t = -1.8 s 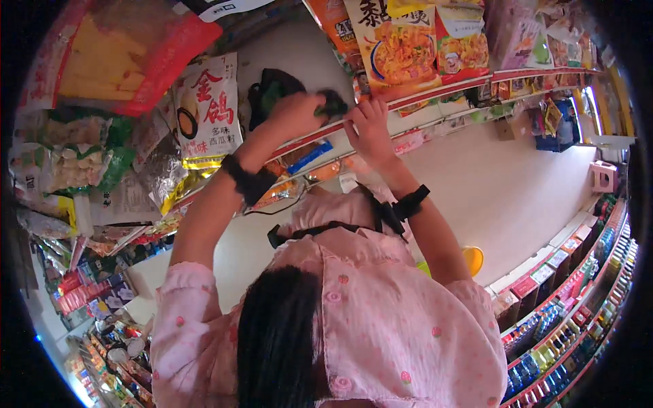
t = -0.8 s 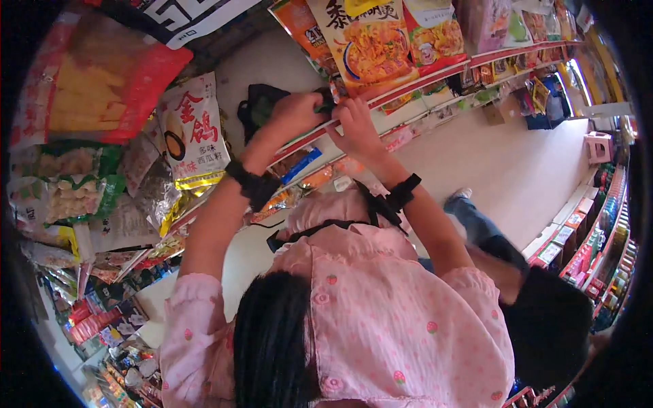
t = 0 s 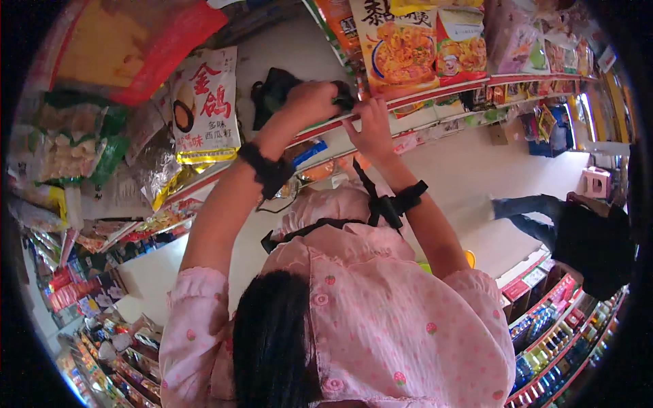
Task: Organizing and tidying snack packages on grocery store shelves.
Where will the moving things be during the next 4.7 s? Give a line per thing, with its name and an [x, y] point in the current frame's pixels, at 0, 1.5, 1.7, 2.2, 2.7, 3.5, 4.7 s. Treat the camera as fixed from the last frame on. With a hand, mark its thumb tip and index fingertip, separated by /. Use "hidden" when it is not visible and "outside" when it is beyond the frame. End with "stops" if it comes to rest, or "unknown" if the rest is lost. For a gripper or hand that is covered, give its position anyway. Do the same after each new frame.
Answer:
dark gray and green cleaning cloth: [284, 94] [272, 91] [276, 97] [271, 88] [464, 173] [513, 143] [527, 132]
left hand: [332, 113]/[324, 102] [291, 79]/[286, 73] [296, 88]/[289, 79] [283, 67]/[264, 49] [474, 171]/[480, 157] [519, 147]/[519, 142] [534, 129]/[532, 125]
right hand: [347, 120]/[357, 109] [343, 129]/[344, 120] [341, 128]/[342, 120] [444, 233]/[446, 229] [487, 247]/[488, 242] [539, 223]/[539, 221] [544, 148]/[544, 148]

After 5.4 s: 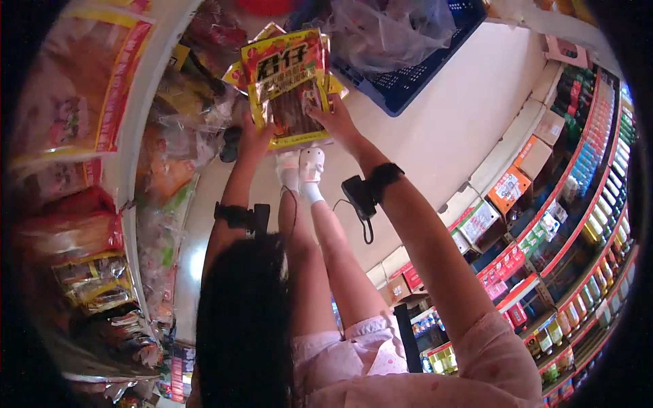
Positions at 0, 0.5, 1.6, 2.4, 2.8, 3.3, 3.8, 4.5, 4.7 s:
stack of yellow Junzai snack packets: [288, 90] [315, 244] [202, 397] [162, 378] [135, 369] [106, 340] [109, 348] [110, 349] [112, 354]
left hand: [273, 123]/[257, 112] [300, 248]/[281, 227] [229, 391]/[221, 382] [178, 370]/[178, 365] [146, 360]/[143, 359] [113, 331]/[110, 329] [107, 338]/[104, 340] [106, 329]/[102, 330] [109, 337]/[105, 339]
right hand: [308, 109]/[317, 98] [347, 242]/[351, 224] [209, 373]/[199, 363] [163, 361]/[157, 354] [135, 357]/[127, 348] [107, 333]/[101, 326] [101, 339]/[94, 332] [115, 341]/[104, 342] [122, 342]/[111, 341]

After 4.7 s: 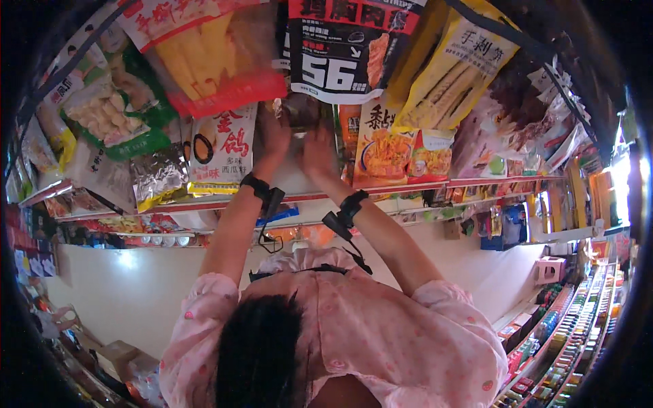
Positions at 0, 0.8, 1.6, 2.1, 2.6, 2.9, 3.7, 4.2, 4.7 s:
stack of yellow Junzai snack packets: [299, 115] [355, 125] stops
left hand: [283, 116]/[264, 101] [380, 212]/[386, 200] [451, 232]/[457, 229] [503, 220]/[506, 220] [508, 219]/[508, 218] [510, 219]/[510, 218] [495, 225]/[493, 227] [486, 214]/[483, 214] [498, 214]/[495, 213]
right hand: [303, 152]/[317, 126] [425, 246]/[430, 243] [475, 300]/[476, 301] [499, 281]/[499, 283] [516, 267]/[516, 268] [525, 261]/[525, 262] [506, 260]/[507, 261] [495, 258]/[494, 257] [493, 260]/[492, 260]

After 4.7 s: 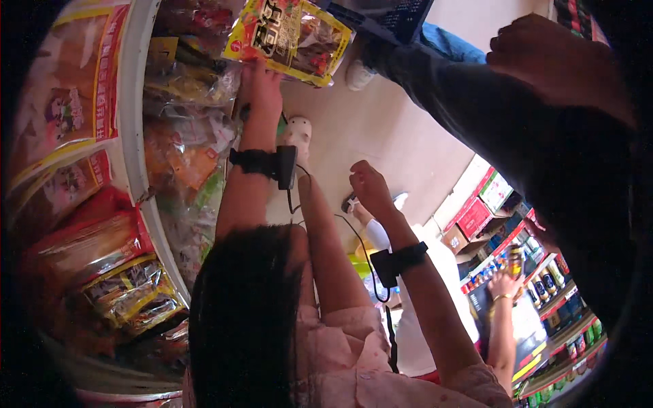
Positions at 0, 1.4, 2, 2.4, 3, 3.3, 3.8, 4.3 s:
stack of yellow Junzai snack packets: [290, 39] [259, 390] outside [241, 401] [235, 393] [220, 394] [188, 382] [184, 381]
left hand: [262, 56]/[258, 54] [232, 398]/[229, 398] outside outside/[249, 403] [250, 392]/[244, 388] [231, 389]/[228, 387] [195, 375]/[190, 376] [186, 371]/[181, 372]
right hand: [356, 178]/[357, 171] [274, 368]/[259, 346] [254, 395]/[239, 385] [251, 392]/[241, 384] [238, 387]/[234, 383] [221, 389]/[211, 384] [192, 376]/[182, 378] [188, 377]/[178, 383]

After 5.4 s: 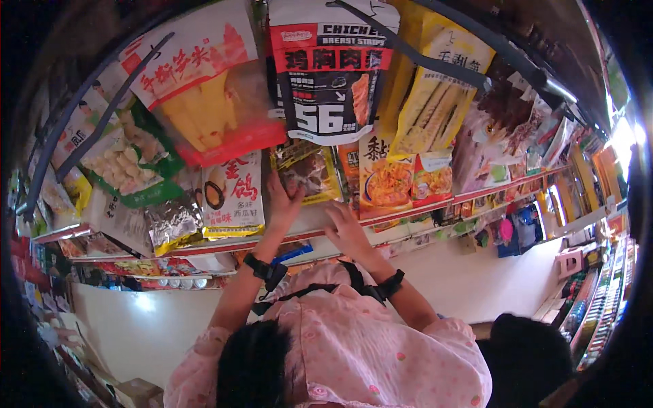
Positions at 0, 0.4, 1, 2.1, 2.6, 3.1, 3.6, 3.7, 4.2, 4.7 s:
white Jinge melon seed bag: [233, 194] [233, 194] [233, 194] [230, 190] [231, 197] [236, 203] [255, 217] [275, 233] [454, 302] [512, 316]
left hand: [300, 192]/[274, 170] [296, 211]/[278, 187] [284, 231]/[280, 213] [230, 215]/[208, 213] [236, 215]/[219, 211] [240, 221]/[218, 213] [263, 243]/[239, 231] [267, 252]/[251, 238] [424, 302]/[420, 288] [490, 307]/[488, 301]
right hand: [328, 228]/[328, 210] [361, 232]/[363, 227] [381, 223]/[384, 221] [255, 209]/[262, 190] [256, 203]/[263, 189] [267, 210]/[271, 195] [288, 232]/[291, 211] [306, 247]/[307, 222] [446, 321]/[458, 299] [492, 330]/[494, 323]

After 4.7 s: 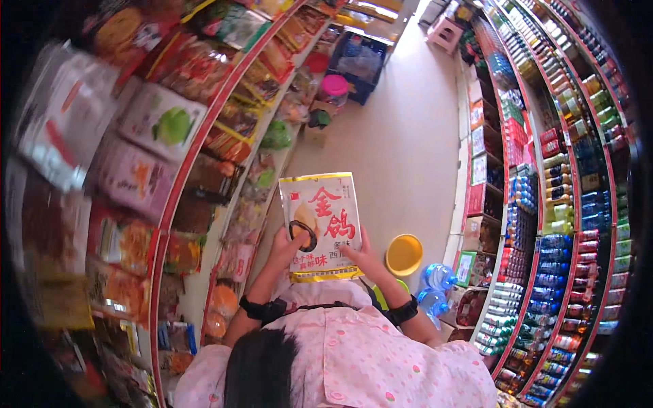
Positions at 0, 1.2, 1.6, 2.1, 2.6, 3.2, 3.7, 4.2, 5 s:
white Jinge melon seed bag: [322, 226] [364, 81] [343, 81] [328, 88] [325, 88] [330, 84] [330, 84] hidden hidden
left hand: [307, 234]/[304, 228] [346, 113]/[339, 111] [340, 111]/[334, 114] [330, 115]/[322, 119] [330, 117]/[321, 123] [310, 162]/[302, 161] [296, 250]/[292, 251] [350, 296]/[348, 295] [206, 359]/[204, 359]
right hand: [340, 249]/[351, 226] [376, 105]/[376, 99] [353, 95]/[350, 91] [338, 97]/[336, 94] [343, 100]/[341, 91] [370, 115]/[370, 114] [344, 138]/[344, 137] [284, 155]/[289, 155] [184, 319]/[183, 324]

